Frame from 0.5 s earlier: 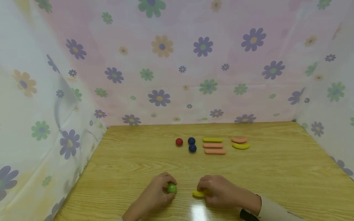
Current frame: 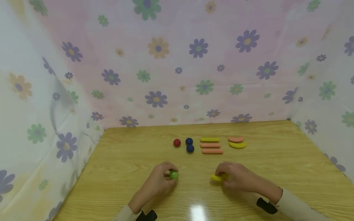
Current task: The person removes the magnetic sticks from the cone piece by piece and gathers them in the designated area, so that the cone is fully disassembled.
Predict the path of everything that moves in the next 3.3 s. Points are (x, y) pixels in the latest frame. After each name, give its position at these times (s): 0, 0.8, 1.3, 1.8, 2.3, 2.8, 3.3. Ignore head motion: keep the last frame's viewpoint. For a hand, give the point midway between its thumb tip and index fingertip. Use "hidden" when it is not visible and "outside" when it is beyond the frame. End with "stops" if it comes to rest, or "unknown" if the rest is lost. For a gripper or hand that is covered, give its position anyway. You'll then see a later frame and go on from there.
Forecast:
green magnetic ball: (174, 176) (174, 157) (175, 151) (176, 151) (182, 152) (182, 153) (178, 150)
curved yellow magnetic stick: (220, 178) (235, 157) (239, 152) (242, 153) stops
left hand: (181, 177) (180, 158) (180, 153) (181, 153) (185, 150) (189, 153) (183, 151)
right hand: (223, 180) (237, 158) (241, 153) (245, 154) stops

